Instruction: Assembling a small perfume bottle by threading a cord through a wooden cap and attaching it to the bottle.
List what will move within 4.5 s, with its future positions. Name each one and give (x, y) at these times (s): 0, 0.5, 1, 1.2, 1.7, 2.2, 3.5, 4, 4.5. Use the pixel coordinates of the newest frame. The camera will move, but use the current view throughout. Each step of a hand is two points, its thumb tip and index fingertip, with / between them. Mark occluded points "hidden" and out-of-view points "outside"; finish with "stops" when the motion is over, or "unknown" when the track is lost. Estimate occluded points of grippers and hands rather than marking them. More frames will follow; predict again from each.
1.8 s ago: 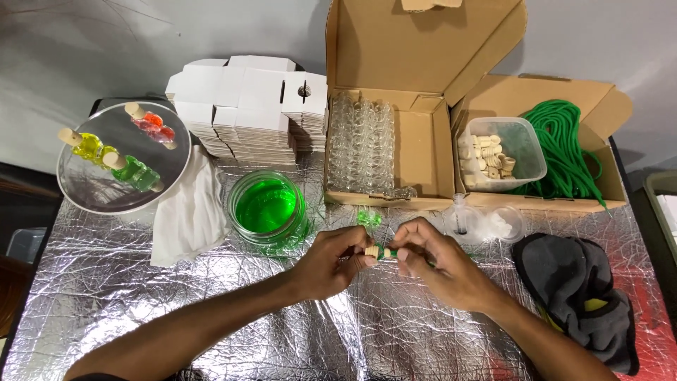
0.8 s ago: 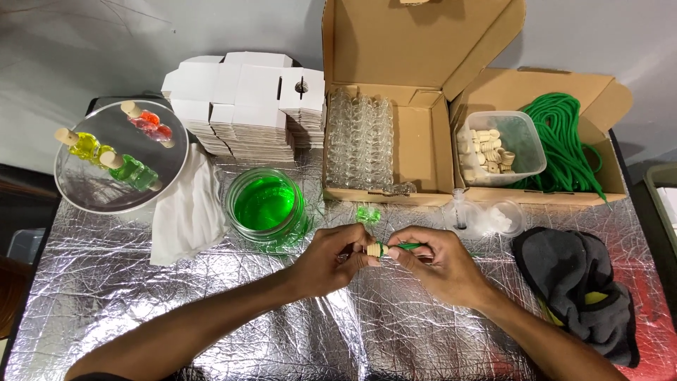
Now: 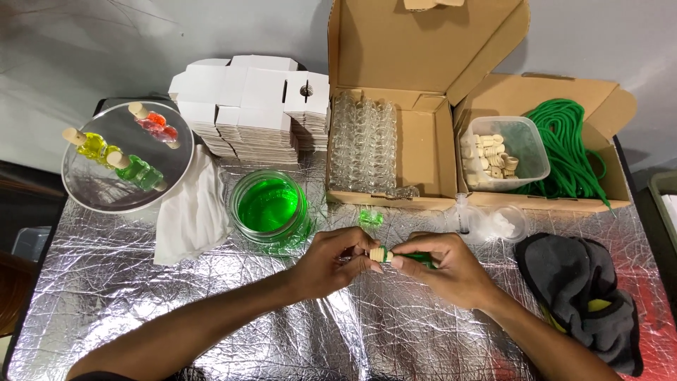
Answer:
wooden cap with green cord: (380, 254) (392, 246) (399, 240) (399, 236) (399, 241) (403, 236) (394, 246) stops
small glass bottle of green perfume: (371, 218) (371, 218) (371, 218) (374, 223) (376, 224) (371, 236) (372, 244) stops
left hand: (377, 264)/(367, 257) (379, 266)/(366, 235) (372, 242)/(365, 206) (368, 239)/(367, 213) (370, 237)/(373, 220) (370, 242)/(378, 229) (368, 240)/(379, 229) (369, 242)/(376, 224) (380, 258)/(378, 226)
right hand: (402, 266)/(388, 256) (396, 263)/(387, 247) (400, 254)/(401, 239) (400, 249)/(397, 233) (400, 255)/(396, 236) (407, 249)/(400, 231) (405, 253)/(392, 244) (403, 251)/(392, 238) (402, 249)/(394, 236)

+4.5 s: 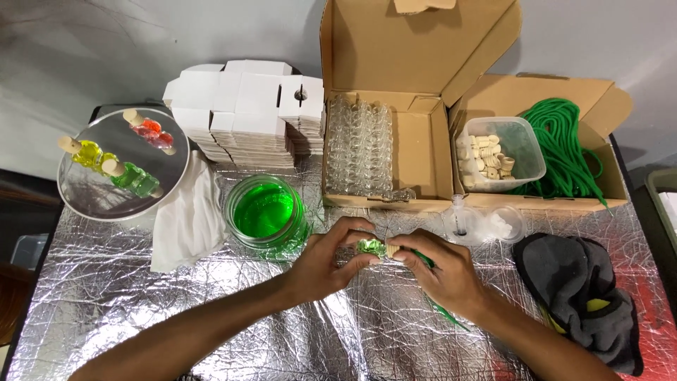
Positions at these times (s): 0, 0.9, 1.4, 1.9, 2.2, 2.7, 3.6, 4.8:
wooden cap with green cord: (395, 250) (394, 249) (393, 254) (400, 243) (399, 247) (401, 243) (400, 243) (388, 265)
small glass bottle of green perfume: (371, 247) (369, 244) (368, 254) (375, 242) (377, 248) (380, 241) (379, 241) (369, 266)
left hand: (376, 263)/(373, 230) (372, 258)/(375, 216) (355, 257)/(380, 236) (377, 261)/(379, 233) (362, 250)/(370, 244) (373, 257)/(377, 236) (382, 273)/(381, 217) (376, 286)/(379, 259)
right hand: (399, 253)/(390, 240) (389, 274)/(390, 248) (393, 264)/(389, 253) (399, 253)/(399, 243) (397, 248)/(397, 255) (402, 247)/(401, 249) (402, 244)/(401, 247) (388, 273)/(391, 261)

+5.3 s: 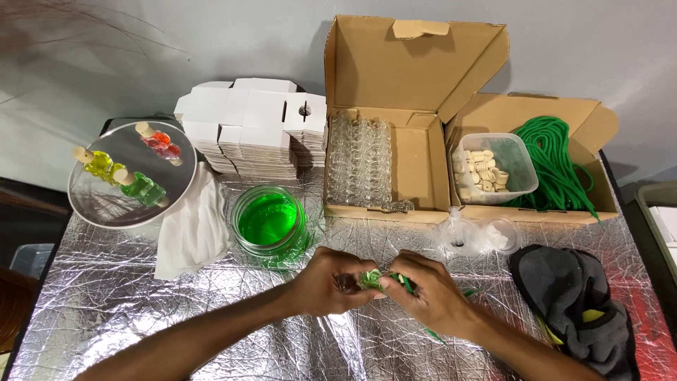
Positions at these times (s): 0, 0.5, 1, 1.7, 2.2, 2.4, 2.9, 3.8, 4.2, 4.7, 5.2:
wooden cap with green cord: (394, 278) (399, 294) (394, 294) (391, 277) (391, 271) (385, 265) (391, 273) (388, 275) (387, 271) (385, 252) (389, 229)
small glass bottle of green perfume: (370, 279) (378, 292) (377, 297) (373, 277) (390, 281) (382, 274) (385, 286) (376, 283) (384, 287) (378, 259) (381, 235)
left hand: (380, 296)/(384, 284) (386, 309)/(393, 293) (388, 309)/(366, 314) (385, 292)/(385, 272) (385, 281)/(394, 258) (378, 269)/(389, 242) (390, 278)/(395, 283) (393, 286)/(399, 283) (386, 279)/(393, 271) (384, 268)/(387, 239) (372, 259)/(379, 226)
right hand: (386, 283)/(393, 291) (383, 291)/(393, 291) (388, 288)/(375, 286) (417, 261)/(424, 282) (413, 268)/(393, 265) (408, 270)/(382, 257) (417, 269)/(400, 283) (432, 253)/(401, 232) (383, 303)/(384, 272) (388, 272)/(377, 261) (386, 244)/(386, 248)

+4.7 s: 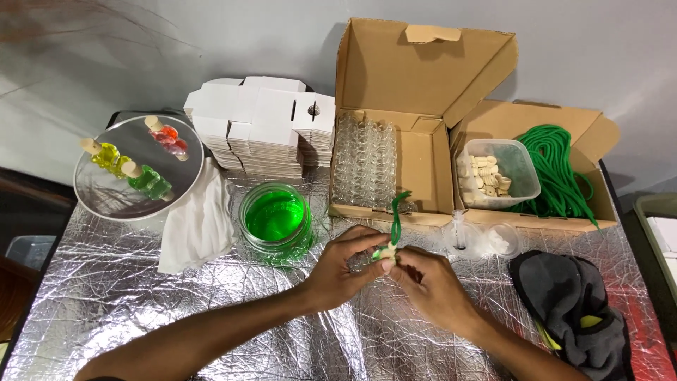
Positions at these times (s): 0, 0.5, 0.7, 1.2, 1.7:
wooden cap with green cord: (389, 251) (394, 228) (391, 224) (390, 229) (398, 225)
small glass bottle of green perfume: (382, 257) (386, 234) (385, 228) (387, 235) (393, 230)
left hand: (390, 266)/(393, 238) (377, 257)/(385, 225) (373, 259)/(383, 237) (372, 263)/(385, 248) (371, 266)/(376, 265)
right hand: (391, 271)/(381, 260) (390, 243)/(391, 248) (395, 239)/(388, 236) (408, 255)/(393, 242) (404, 243)/(403, 226)

